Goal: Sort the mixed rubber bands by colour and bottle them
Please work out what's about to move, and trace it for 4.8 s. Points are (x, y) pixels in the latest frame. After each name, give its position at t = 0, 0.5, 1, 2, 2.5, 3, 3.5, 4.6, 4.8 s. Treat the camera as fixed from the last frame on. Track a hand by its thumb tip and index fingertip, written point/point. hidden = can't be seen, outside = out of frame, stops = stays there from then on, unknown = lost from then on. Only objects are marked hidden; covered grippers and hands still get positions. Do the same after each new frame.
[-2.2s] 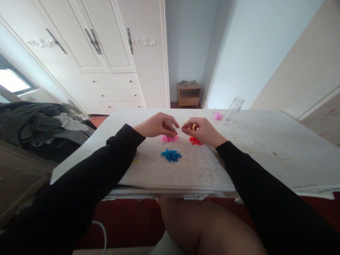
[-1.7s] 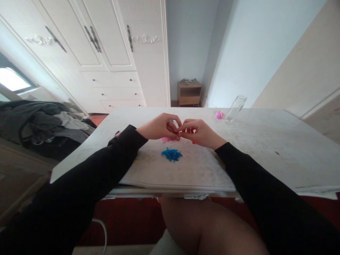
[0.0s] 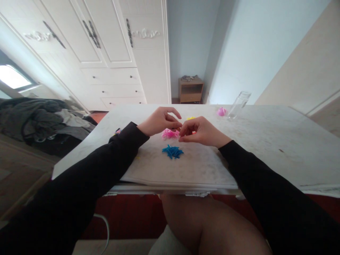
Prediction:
left hand: (185, 127)/(180, 120) (186, 129)/(182, 121) (186, 125)/(180, 120) (185, 132)/(183, 123) (187, 132)/(183, 125) (187, 129)/(181, 125) (187, 130)/(182, 124) (187, 123)/(184, 126) (184, 119)/(183, 125)
right hand: (178, 140)/(181, 138) (179, 128)/(182, 128) (190, 117)/(191, 119) (180, 127)/(182, 128) (188, 124)/(188, 126) (202, 128)/(203, 130) (185, 131)/(187, 129) (196, 117)/(196, 117) (191, 118)/(194, 120)

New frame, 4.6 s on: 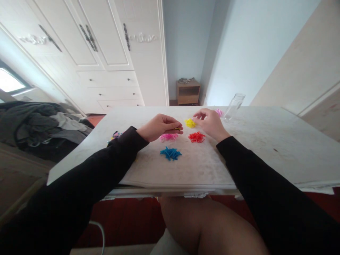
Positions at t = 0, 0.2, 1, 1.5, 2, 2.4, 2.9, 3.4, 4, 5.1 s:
left hand: (184, 125)/(181, 128) (181, 121)/(180, 126) (183, 130)/(181, 123) (166, 117)/(165, 113) (163, 116)/(164, 115) (162, 115)/(163, 114) (164, 115)/(165, 112) (164, 114)/(165, 115) (166, 114)/(165, 118) (172, 114)/(169, 111)
right hand: (192, 119)/(193, 119) (188, 120)/(190, 122) (183, 127)/(185, 129) (196, 119)/(197, 119) (196, 120)/(196, 120) (196, 118)/(197, 119) (198, 116)/(198, 118) (197, 117)/(196, 118) (196, 115)/(193, 116) (194, 115)/(192, 112)

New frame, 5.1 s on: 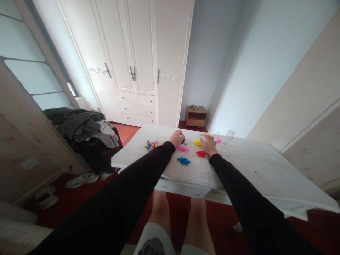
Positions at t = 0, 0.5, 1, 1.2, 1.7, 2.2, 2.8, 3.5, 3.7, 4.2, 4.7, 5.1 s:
small bunch of mixed rubber bands: hidden hidden hidden hidden hidden (158, 140) (184, 133) (190, 140) stops
left hand: (185, 136)/(183, 133) (161, 135)/(159, 134) (162, 161)/(161, 153) (159, 158)/(159, 155) (155, 147)/(158, 146) (159, 141)/(160, 141) (187, 132)/(185, 131) (193, 138)/(192, 137) stops
right hand: (201, 139)/(200, 136) (200, 139)/(199, 135) (200, 140)/(200, 132) (199, 141)/(199, 134) (200, 139)/(199, 130) (203, 141)/(201, 131) (199, 134)/(197, 129) (192, 141)/(192, 138) (190, 144)/(190, 142) (193, 139)/(192, 141) (200, 146)/(201, 146) (202, 151)/(202, 151)

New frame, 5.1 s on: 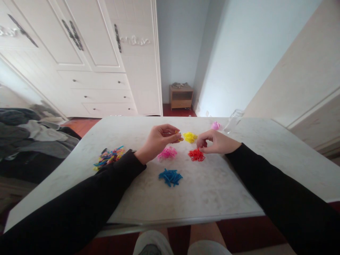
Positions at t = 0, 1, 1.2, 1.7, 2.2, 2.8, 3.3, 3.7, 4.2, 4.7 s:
small bunch of mixed rubber bands: (180, 137) (185, 142) (185, 142) (186, 143) (186, 143) (186, 142) (184, 141) (184, 143) (187, 144) (187, 144)
left hand: (185, 135)/(179, 133) (189, 144)/(186, 138) (189, 145)/(186, 138) (189, 145)/(187, 138) (190, 145)/(188, 137) (190, 144)/(186, 136) (190, 145)/(181, 135) (190, 146)/(181, 136) (189, 148)/(184, 137) (190, 150)/(186, 138)
right hand: (198, 150)/(200, 150) (187, 147)/(189, 149) (186, 149)/(189, 149) (186, 149)/(190, 148) (187, 149)/(190, 150) (195, 139)/(199, 141) (196, 134)/(199, 135) (197, 133)/(199, 134) (188, 145)/(182, 144) (189, 143)/(189, 145)

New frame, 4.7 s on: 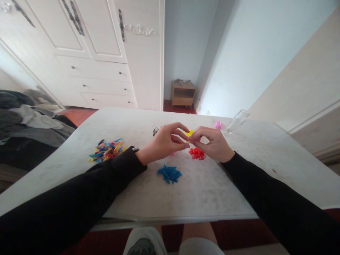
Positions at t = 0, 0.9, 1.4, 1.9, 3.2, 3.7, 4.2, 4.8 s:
left hand: (192, 148)/(188, 135) (172, 148)/(176, 142) (175, 146)/(178, 140) (185, 152)/(186, 143) (183, 148)/(184, 142) (176, 163)/(185, 160) (181, 157)/(184, 158) (173, 122)/(172, 125)
right hand: (191, 140)/(191, 143) (194, 139)/(192, 141) (193, 140)/(192, 144) (186, 149)/(188, 148) (198, 131)/(199, 133) stops

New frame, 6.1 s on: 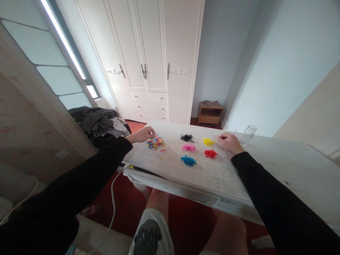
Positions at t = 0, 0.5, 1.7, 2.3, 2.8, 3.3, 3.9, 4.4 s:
small bunch of mixed rubber bands: hidden (156, 137) (197, 136) (198, 139) stops
left hand: (156, 137)/(154, 137) (158, 139)/(157, 137) (198, 139)/(196, 138) (198, 142)/(199, 138) (199, 143)/(200, 139) (199, 143)/(200, 140) (199, 142)/(199, 142) (198, 143)/(199, 143)
right hand: (218, 139)/(219, 141) (216, 140)/(216, 142) (206, 142)/(204, 140) (205, 144)/(200, 139) (204, 146)/(199, 142) (205, 144)/(201, 142) (206, 142)/(201, 142) (197, 156)/(194, 155)

